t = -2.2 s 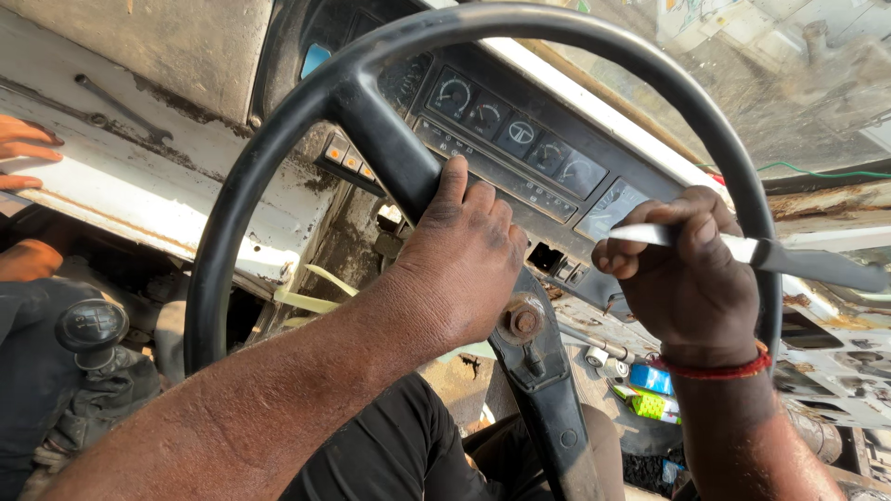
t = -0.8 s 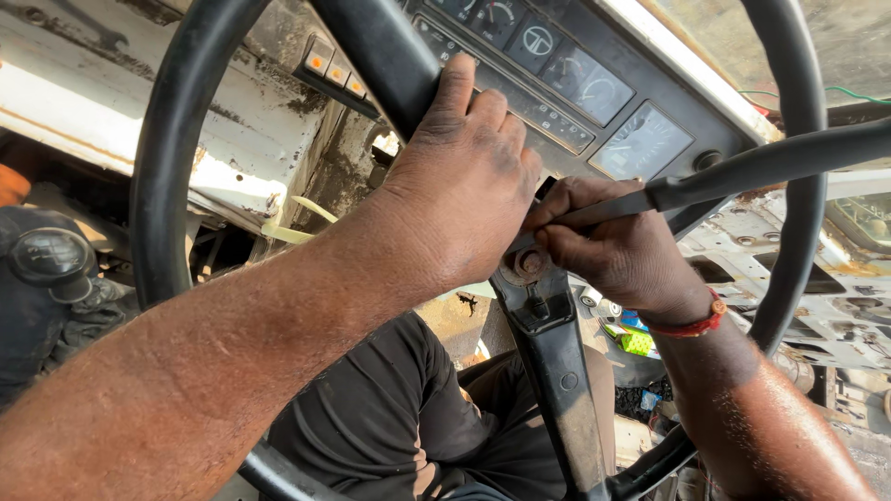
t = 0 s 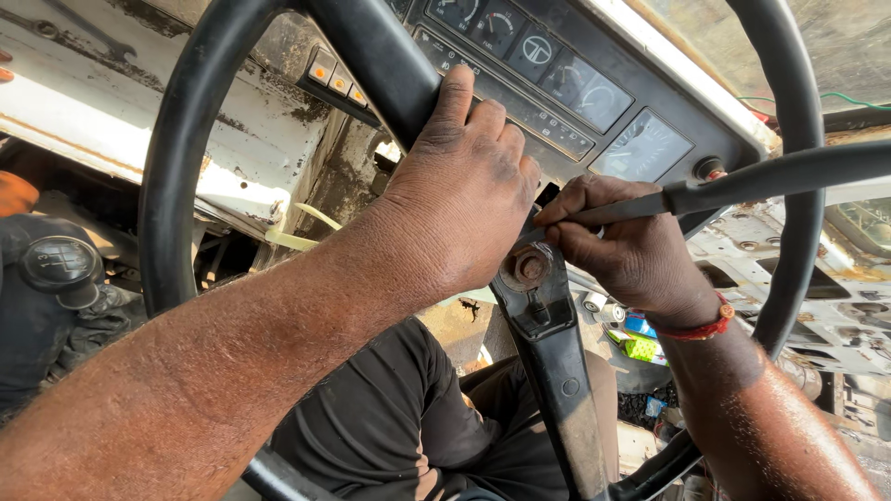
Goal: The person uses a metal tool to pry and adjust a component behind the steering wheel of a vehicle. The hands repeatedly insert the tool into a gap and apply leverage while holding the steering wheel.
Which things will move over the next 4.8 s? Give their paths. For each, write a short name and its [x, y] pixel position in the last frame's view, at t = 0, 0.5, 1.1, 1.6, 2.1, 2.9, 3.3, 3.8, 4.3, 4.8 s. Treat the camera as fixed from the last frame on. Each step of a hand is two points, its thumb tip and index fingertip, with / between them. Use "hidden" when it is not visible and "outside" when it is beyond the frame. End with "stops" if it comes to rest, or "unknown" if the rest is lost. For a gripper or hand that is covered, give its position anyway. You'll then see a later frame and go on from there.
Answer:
black-handled knife: [692, 196] [710, 191] [704, 197] [705, 187] [703, 166] [740, 306] [700, 388] [693, 401] [669, 401] [735, 347]
left hand: [494, 207]/[491, 160] [486, 213]/[487, 167] [484, 215]/[489, 160] [487, 214]/[487, 162] [485, 203]/[491, 163] [468, 204]/[485, 154] [475, 217]/[490, 152] [478, 241]/[489, 156] [521, 175]/[456, 148] [522, 190]/[461, 162]
right hand: [552, 232]/[546, 225] [558, 229]/[553, 218] [548, 234]/[544, 227] [553, 235]/[544, 228] [570, 241]/[571, 229] [579, 279]/[588, 271] [561, 306]/[568, 300] [564, 303]/[569, 299] [531, 323]/[534, 324] [572, 289]/[585, 285]

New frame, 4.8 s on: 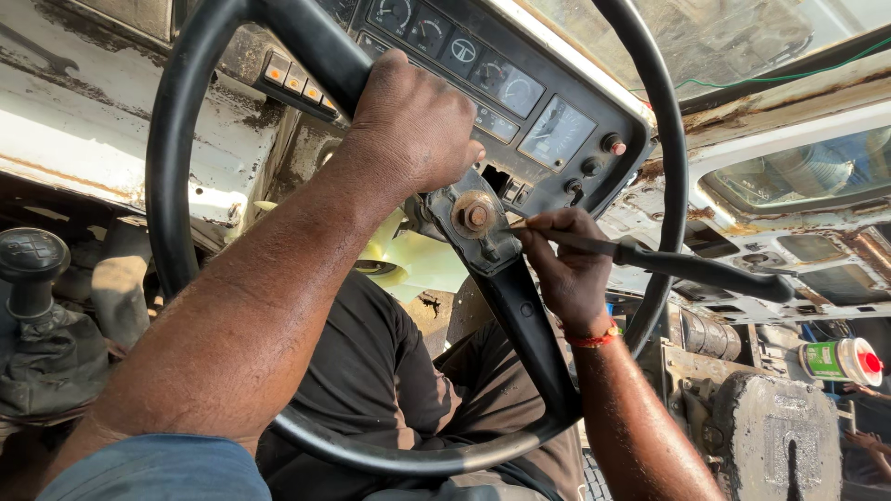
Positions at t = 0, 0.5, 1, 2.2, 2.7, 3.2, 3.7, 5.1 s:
black-handled knife: [643, 257] [618, 261] [632, 266] [607, 292] [599, 294] [560, 278] [555, 316] [611, 280]
right hand: [521, 234]/[531, 229] [510, 212]/[524, 214] [516, 220]/[527, 222] [492, 247]/[501, 245] [494, 243]/[502, 242] [471, 218]/[481, 216] [477, 245]/[485, 244] [508, 230]/[514, 230]

